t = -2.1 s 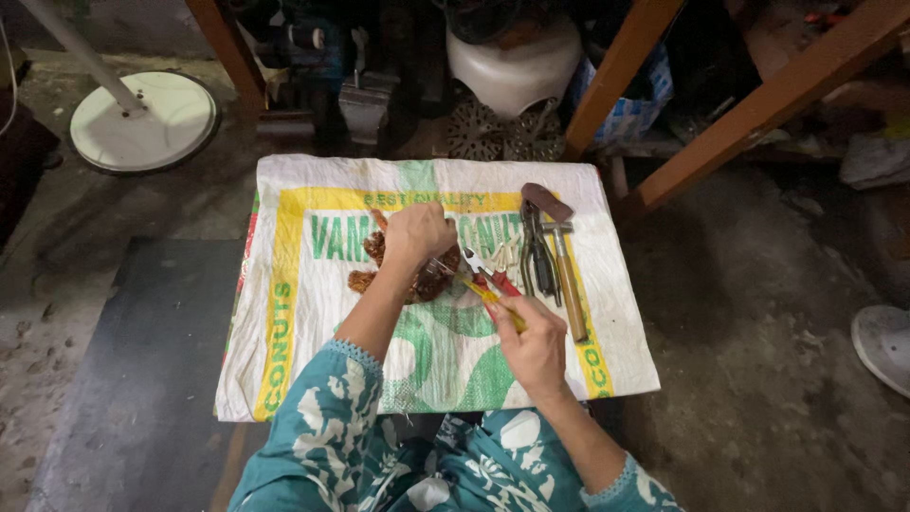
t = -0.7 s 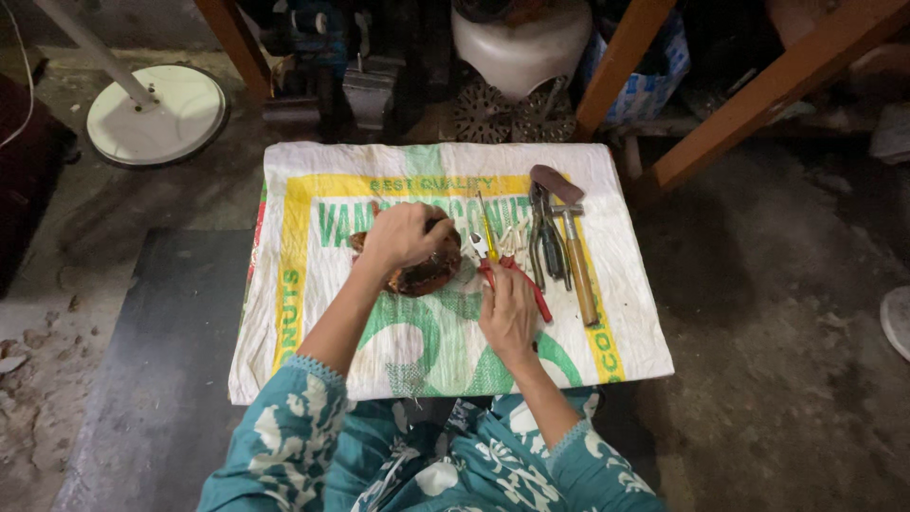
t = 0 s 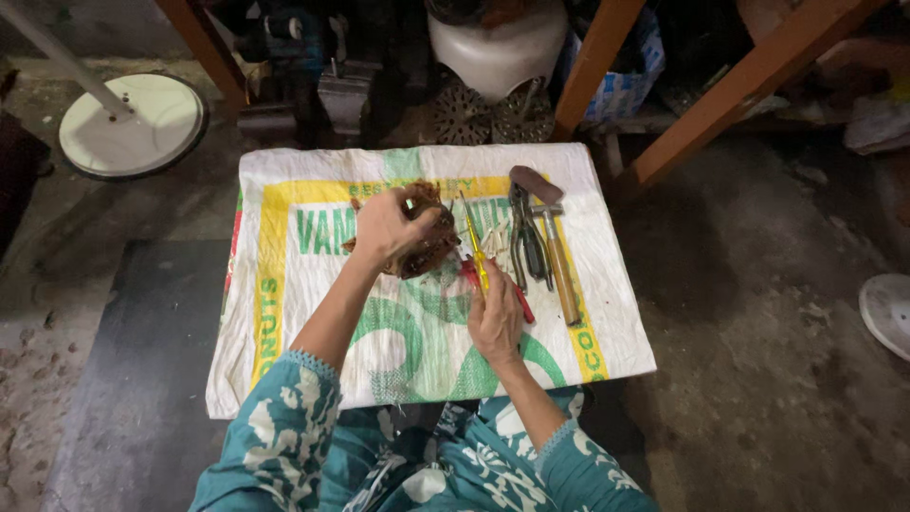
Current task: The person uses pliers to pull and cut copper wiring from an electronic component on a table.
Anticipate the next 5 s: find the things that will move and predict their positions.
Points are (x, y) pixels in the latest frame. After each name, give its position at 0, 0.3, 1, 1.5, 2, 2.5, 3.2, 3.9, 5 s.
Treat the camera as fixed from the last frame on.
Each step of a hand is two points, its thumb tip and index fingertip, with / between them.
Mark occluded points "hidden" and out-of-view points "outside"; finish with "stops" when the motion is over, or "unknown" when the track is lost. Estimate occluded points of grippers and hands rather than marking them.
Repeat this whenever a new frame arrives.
motor stator with copper windings: (422, 235) (428, 240) (421, 236) (423, 240) (422, 243) (420, 246) (415, 252) (439, 251) (409, 231)
yellow screwdriver: (479, 256) (484, 257) (500, 291) (452, 305) (454, 309) (480, 310) (549, 266) (516, 282) (516, 282)
red-handled cutting pliers: (488, 276) (488, 276) (488, 276) (488, 276) (488, 276) (488, 276) (488, 276) (478, 282) (468, 276)
left hand: (440, 212)/(429, 194) (458, 225)/(422, 198) (443, 201)/(426, 198) (444, 204)/(433, 201) (446, 205)/(432, 202) (448, 218)/(440, 207) (450, 262)/(442, 224) (456, 237)/(421, 176) (414, 234)/(423, 155)
right hand: (477, 289)/(487, 260) (477, 289)/(487, 263) (506, 325)/(514, 300) (486, 323)/(485, 303) (486, 324)/(488, 304) (496, 320)/(496, 304) (548, 270)/(553, 254) (474, 301)/(495, 277) (469, 302)/(485, 285)

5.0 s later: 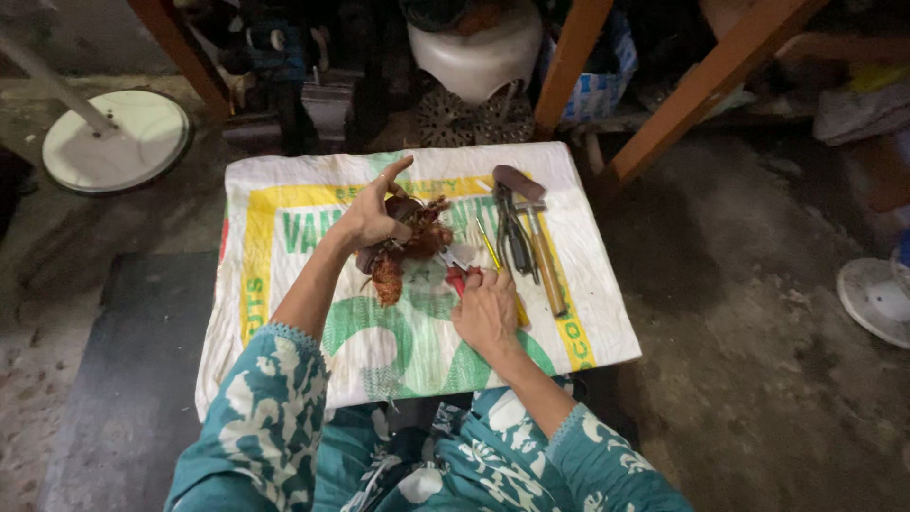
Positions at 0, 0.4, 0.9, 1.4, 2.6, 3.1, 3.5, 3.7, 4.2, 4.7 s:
red-handled cutting pliers: (458, 277) (465, 280) (457, 275) (449, 269) stops
left hand: (403, 237)/(409, 161) (409, 226)/(396, 203) (429, 228)/(405, 210) (430, 230)/(404, 212) (421, 227)/(405, 209) (419, 224)/(393, 211) (420, 224)/(399, 204) (420, 226)/(402, 205) (418, 227)/(404, 204) (412, 231)/(405, 202)
right hand: (460, 302)/(475, 285) (472, 309)/(479, 303) (471, 299)/(471, 290) (454, 289)/(458, 276) (458, 286)/(463, 276) (457, 289)/(463, 277) (456, 288)/(462, 278) (456, 289)/(460, 285) (457, 287)/(457, 283) (457, 296)/(451, 295)

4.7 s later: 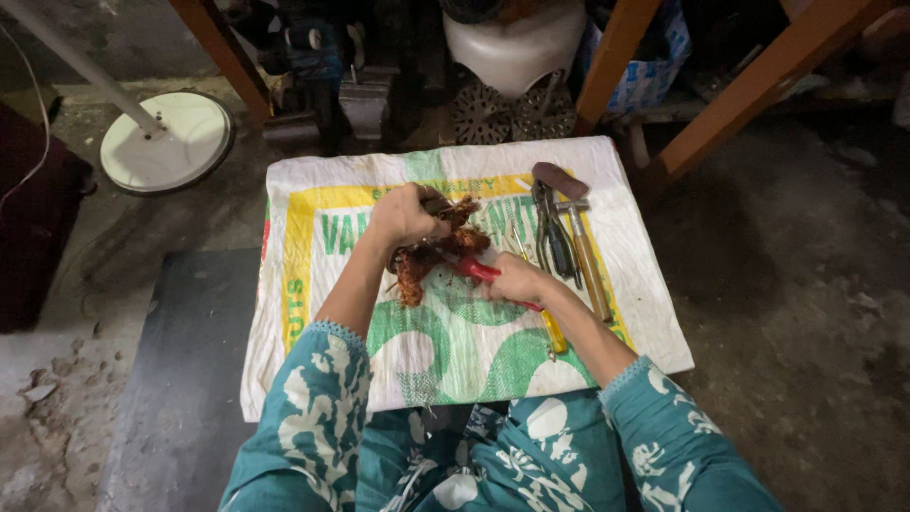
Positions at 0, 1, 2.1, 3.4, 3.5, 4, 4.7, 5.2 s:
motor stator with copper windings: (425, 239) (427, 233) (441, 234) (439, 247) (434, 260) (449, 270) (442, 246) (441, 247)
red-handled cutting pliers: (478, 270) (484, 284) (505, 265) (511, 266) (506, 267) (508, 266) (515, 260) (503, 271)
left hand: (442, 231)/(435, 200) (436, 215)/(417, 193) (408, 213)/(412, 197) (498, 264)/(465, 259) (480, 279)/(452, 276) (433, 270)/(458, 218) (425, 218)/(419, 208) (435, 224)/(421, 199)
right hand: (488, 297)/(482, 296) (492, 310)/(499, 298) (487, 292)/(506, 278) (500, 292)/(515, 268) (499, 290)/(516, 269) (497, 295)/(516, 272) (499, 284)/(519, 268) (487, 294)/(511, 283)

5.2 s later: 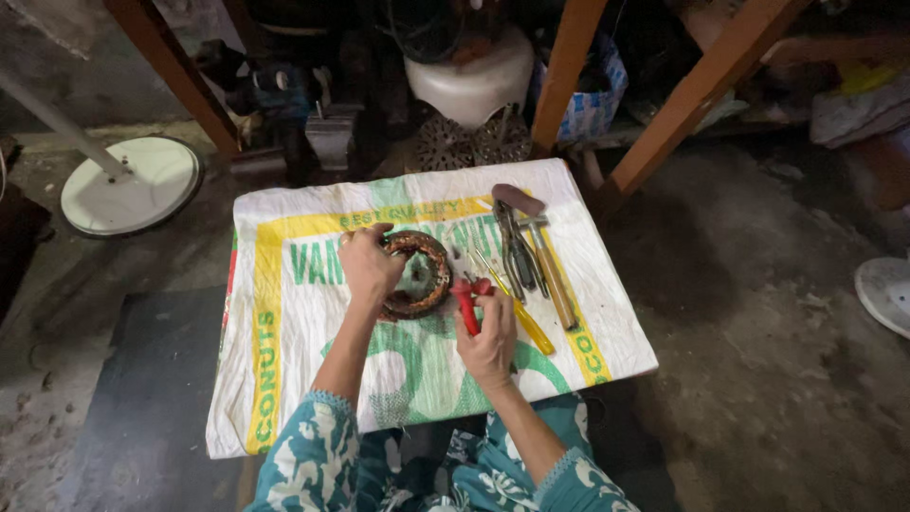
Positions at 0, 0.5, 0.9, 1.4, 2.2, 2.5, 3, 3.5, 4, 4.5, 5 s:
red-handled cutting pliers: (471, 292) (475, 291) (477, 300) (483, 301) (476, 288) (478, 282) (481, 269) (478, 273) (473, 288) (473, 302) (475, 286)
left hand: (405, 251)/(392, 228) (385, 262)/(389, 228) (383, 263)/(384, 235) (376, 258)/(383, 236) (384, 269)/(384, 240) (385, 267)/(385, 237) (381, 265)/(387, 238) (387, 270)/(386, 239) (427, 273)/(421, 264) (421, 266)/(413, 263) (428, 261)/(418, 262)
right hand: (457, 314)/(479, 302) (469, 321)/(483, 301) (479, 335)/(484, 310) (499, 329)/(496, 294) (503, 318)/(497, 287) (511, 312)/(501, 286) (513, 282)/(504, 269) (506, 286)/(505, 276) (494, 318)/(488, 295) (488, 340)/(476, 318) (503, 318)/(494, 291)

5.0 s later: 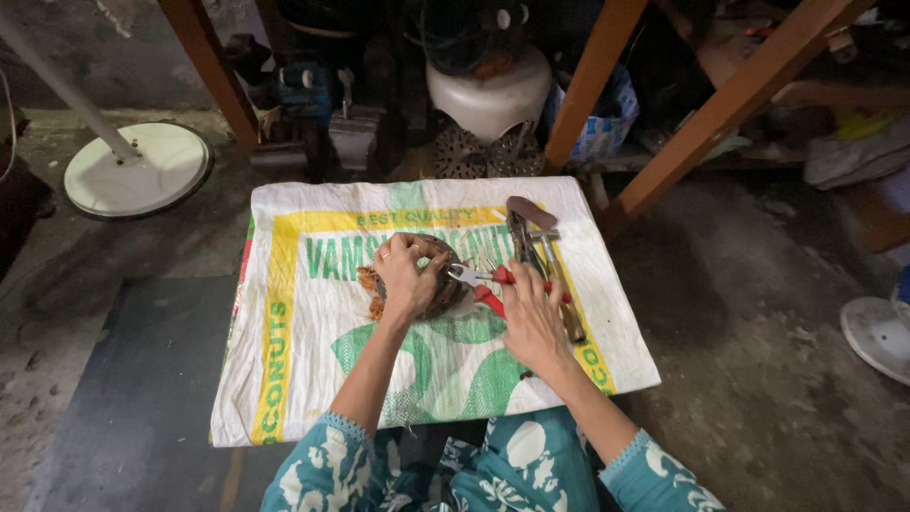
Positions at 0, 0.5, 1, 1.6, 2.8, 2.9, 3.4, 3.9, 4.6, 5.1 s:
red-handled cutting pliers: (492, 286) (494, 279) (493, 277) (486, 292) (490, 314) (488, 320) (505, 307) (530, 278) (493, 288) (495, 286)
left hand: (447, 259)/(437, 259) (450, 261)/(441, 258) (450, 264)/(438, 263) (446, 259)/(437, 255) (457, 299)/(433, 235) (458, 299)/(431, 235) (466, 299)/(434, 241) (455, 283)/(427, 238) (445, 263)/(432, 251) (449, 254)/(433, 256)
right hand: (518, 319)/(510, 292) (517, 305)/(512, 283) (520, 297)/(521, 287) (506, 319)/(509, 314) (496, 355)/(484, 348) (493, 364)/(479, 357) (499, 341)/(493, 326) (524, 319)/(513, 310) (497, 317)/(481, 291) (501, 313)/(486, 296)

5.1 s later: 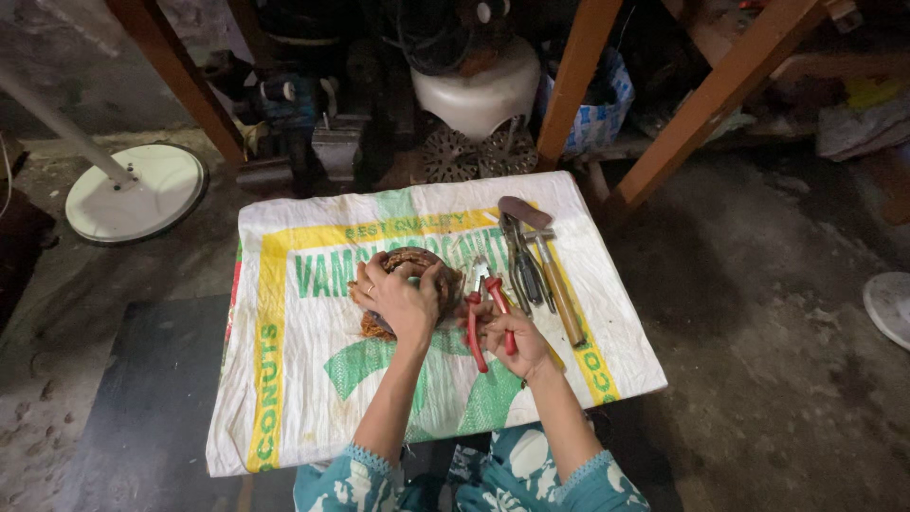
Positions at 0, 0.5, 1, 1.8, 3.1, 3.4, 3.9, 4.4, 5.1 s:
red-handled cutting pliers: (485, 297) (489, 299) (486, 297) (484, 308) (480, 301) (481, 302) (474, 284) stops
left hand: (436, 268)/(420, 270) (429, 270)/(421, 275) (428, 276)/(424, 271) (426, 278)/(422, 278) (420, 277)/(405, 276) (453, 305)/(411, 275) (451, 310)/(415, 287) (451, 310)/(415, 296) (450, 312)/(414, 298)
right hand: (492, 325)/(476, 308) (497, 325)/(481, 310) (496, 323)/(477, 306) (509, 326)/(477, 300) (500, 325)/(481, 291) (492, 333)/(470, 315) (494, 304)/(492, 284) (505, 296)/(505, 273) (501, 295)/(497, 268)

